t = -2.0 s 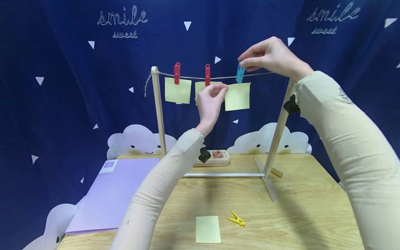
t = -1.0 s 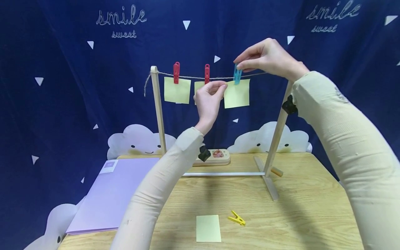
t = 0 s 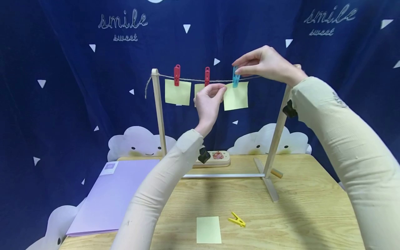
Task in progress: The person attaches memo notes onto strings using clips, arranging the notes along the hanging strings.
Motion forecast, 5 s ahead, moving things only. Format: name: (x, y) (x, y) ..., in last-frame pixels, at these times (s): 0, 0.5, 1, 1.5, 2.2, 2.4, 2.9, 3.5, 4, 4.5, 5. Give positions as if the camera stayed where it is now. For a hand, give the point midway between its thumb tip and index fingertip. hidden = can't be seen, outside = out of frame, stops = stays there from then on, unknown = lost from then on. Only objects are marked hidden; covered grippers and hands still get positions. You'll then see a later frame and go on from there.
left hand: (227, 86) (227, 87) (225, 91) (224, 101) (221, 107) (220, 112) (213, 132) (205, 167) (200, 192) (201, 211) (201, 218)
right hand: (237, 70) (237, 71) (236, 71) (236, 70) (253, 70) (258, 77) (259, 133) (254, 179) (248, 200) (244, 208) (242, 210)

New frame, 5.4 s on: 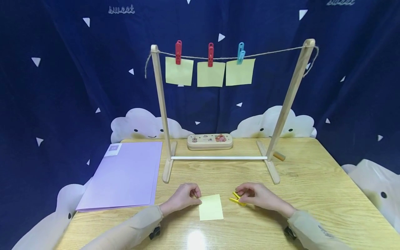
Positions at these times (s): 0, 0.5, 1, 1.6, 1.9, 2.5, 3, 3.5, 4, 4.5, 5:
yellow memo note: (211, 207) (209, 205) (205, 201) (211, 188) (215, 176) (236, 137) (263, 106) (277, 89) (282, 80) stops
yellow clothespin: (238, 199) (236, 198) (237, 195) (245, 189) (251, 178) (269, 134) (290, 88) (298, 51) (292, 37) (287, 41) (283, 46)
left hand: (202, 200) (202, 197) (200, 191) (205, 176) (211, 163) (227, 125) (252, 94) (264, 76) (271, 69) stops
right hand: (239, 195) (235, 200) (235, 194) (244, 184) (250, 175) (267, 134) (291, 85) (302, 47) (297, 33) (291, 36) (286, 39)

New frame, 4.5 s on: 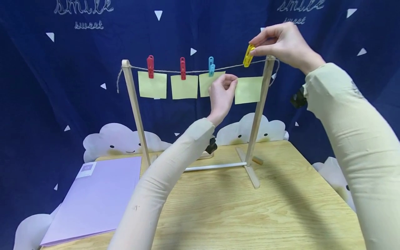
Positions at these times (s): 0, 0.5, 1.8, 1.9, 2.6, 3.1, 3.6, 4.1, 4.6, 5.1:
yellow memo note: (249, 90) (247, 90) (244, 84) stops
yellow clothespin: (249, 56) (246, 59) (245, 64) (245, 64) (244, 65) stops
left hand: (239, 80) (238, 79) (235, 74) (235, 74) (235, 74) (234, 74) (234, 75) (233, 83) (232, 92) (231, 93)
right hand: (253, 50) (250, 53) (247, 57) stops

